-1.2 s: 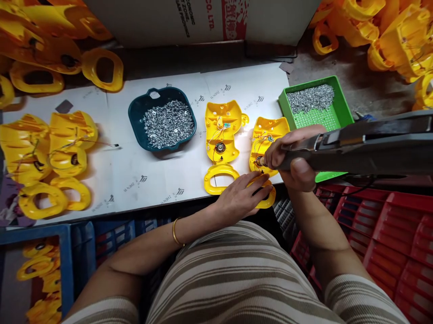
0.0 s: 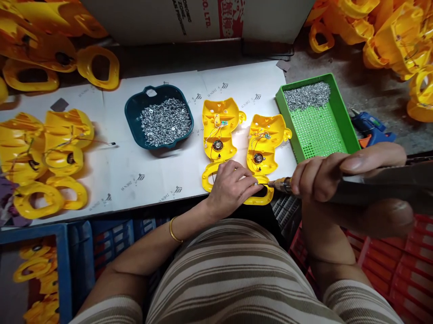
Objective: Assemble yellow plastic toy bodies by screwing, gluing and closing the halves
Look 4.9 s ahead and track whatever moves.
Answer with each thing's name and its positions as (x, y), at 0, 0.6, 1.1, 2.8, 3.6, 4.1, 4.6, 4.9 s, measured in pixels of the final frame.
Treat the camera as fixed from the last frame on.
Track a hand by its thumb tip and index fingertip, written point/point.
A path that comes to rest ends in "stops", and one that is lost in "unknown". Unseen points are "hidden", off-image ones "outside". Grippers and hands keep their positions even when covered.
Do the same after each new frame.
grey electric screwdriver: (382, 187) (367, 188) (369, 167) hidden (312, 176) hidden (307, 169) (305, 172)
yellow toy half with ring handle: (262, 157) (262, 157) (262, 156) (249, 160) stops
left hand: (262, 186)/(256, 183) (261, 186)/(255, 185) (263, 199)/(258, 181) (190, 134)/(191, 125) (186, 136)/(186, 136) (231, 180)/(226, 179) (237, 188)/(231, 175) (232, 183)/(234, 182)
right hand: (401, 214)/(360, 181) (348, 205)/(322, 179) (350, 185)/(324, 157) unknown

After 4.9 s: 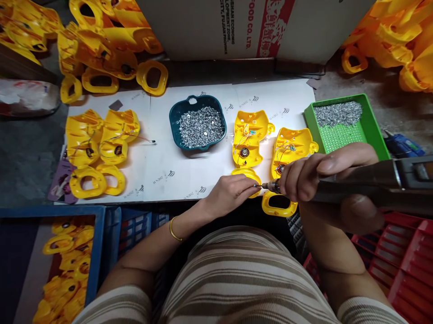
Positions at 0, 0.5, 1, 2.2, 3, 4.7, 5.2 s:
grey electric screwdriver: (375, 186) (360, 184) (360, 138) (341, 139) outside (369, 210) hidden
yellow toy half with ring handle: (246, 153) (246, 153) (246, 154) (252, 158) stops
left hand: (259, 189)/(259, 189) (260, 192)/(255, 193) (254, 200)/(259, 177) (260, 208)/(264, 184) (207, 124)/(207, 126) (258, 194)/(262, 191) unknown
right hand: (357, 205)/(332, 174) (336, 212)/(300, 180) (309, 150)/(302, 133) (270, 163)/(269, 150) (344, 193)/(332, 166) (389, 242)/(355, 201) unknown

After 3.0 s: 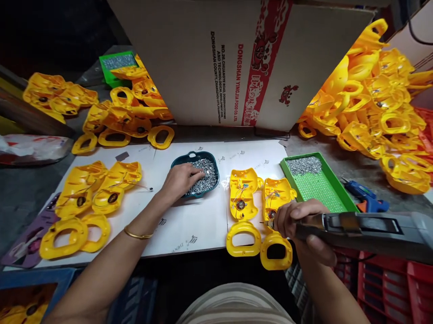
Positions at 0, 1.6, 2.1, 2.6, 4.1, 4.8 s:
grey electric screwdriver: (362, 230) (305, 260) hidden hidden (283, 201) (280, 197)
left hand: (204, 173)/(204, 174) (250, 242)/(254, 239) unknown
right hand: (310, 241)/(298, 219) (330, 282)/(307, 251) unknown

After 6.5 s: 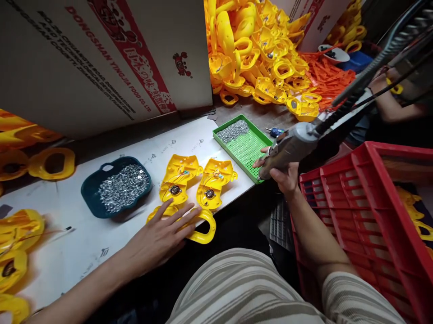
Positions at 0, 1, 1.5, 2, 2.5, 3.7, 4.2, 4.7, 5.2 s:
grey electric screwdriver: (290, 150) (273, 139) stops
blue hot glue gun: (277, 133) (307, 137) (301, 211) (267, 197) (265, 196) (265, 197) (270, 190) (230, 165) (226, 163)
yellow toy half with ring handle: (210, 193) (202, 203) (189, 211) (191, 209) (191, 209) (193, 210) (200, 207) stops
yellow toy half with ring handle: (176, 190) (169, 186) (168, 187) (168, 187) (168, 187) (168, 187) (166, 191) (175, 187) (174, 188)
left hand: (189, 240)/(198, 228) (163, 230)/(169, 220) (238, 206)/(221, 176) (236, 205)/(220, 176) (237, 205)/(221, 177) (237, 205)/(221, 176) (210, 180)/(194, 160) (209, 178)/(192, 152) (209, 179)/(193, 153)
right hand: (269, 171)/(264, 154) (297, 148)/(306, 144) (283, 223)/(277, 208) (264, 213)/(260, 210) (261, 211)/(261, 214) (263, 213)/(267, 216) (266, 208)/(258, 206) (227, 180)/(237, 186) (223, 175)/(231, 179)

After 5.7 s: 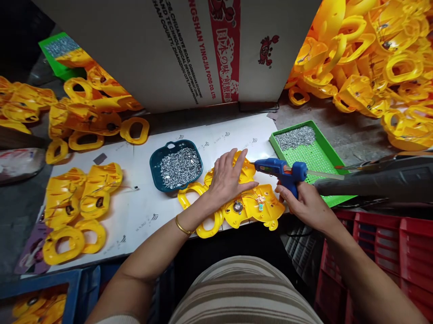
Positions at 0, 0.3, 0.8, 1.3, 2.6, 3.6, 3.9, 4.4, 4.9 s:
blue hot glue gun: (283, 173) (283, 172) (283, 171) (281, 174) (369, 188) stops
left hand: (256, 183)/(247, 152) (256, 183)/(247, 152) (255, 183)/(247, 152) (256, 183)/(245, 151) (239, 219)/(229, 194) (243, 217)/(238, 198) (275, 209)/(276, 199) (275, 208)/(277, 206) (274, 209)/(272, 210)
right hand: (278, 188)/(285, 197) (278, 187)/(288, 198) (279, 187)/(288, 197) (277, 189)/(289, 199) (425, 225)/(403, 208) (285, 208)/(282, 202) (286, 206)/(282, 205) (282, 205)/(282, 211) (297, 211)/(287, 199)

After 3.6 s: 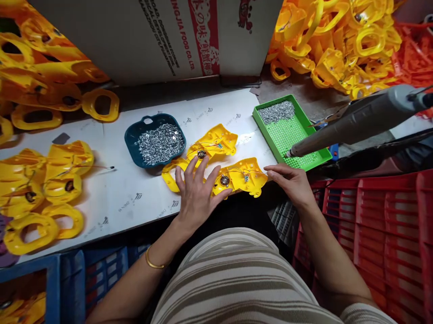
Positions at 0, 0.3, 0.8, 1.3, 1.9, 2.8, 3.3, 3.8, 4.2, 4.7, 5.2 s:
yellow toy half with ring handle: (225, 181) (225, 183) (224, 182) (224, 181) (226, 183) (217, 191) (218, 194) (218, 194) (222, 186) (215, 186) (215, 186)
yellow toy half with ring handle: (202, 155) (202, 155) (202, 155) (202, 155) (202, 155) (202, 155) (202, 155) (202, 155) (202, 155) (196, 159) (193, 162)
left hand: (229, 187)/(224, 169) (257, 175)/(258, 168) (258, 175)/(260, 174) (257, 176)/(256, 178) (258, 179)/(255, 181) (251, 187)/(250, 188) (249, 189)/(251, 172) (250, 189)/(249, 176) (244, 183)/(248, 167) (205, 164)/(203, 154) (206, 166)/(203, 160)
right hand: (267, 173)/(264, 169) (267, 171)/(264, 172) (264, 170)/(264, 177) (277, 175)/(269, 167) (268, 185)/(259, 176) (255, 185)/(248, 184) (248, 187)/(243, 184) (248, 185)/(239, 180) (249, 171)/(240, 170) (237, 141)/(232, 139) (206, 143)/(202, 141)

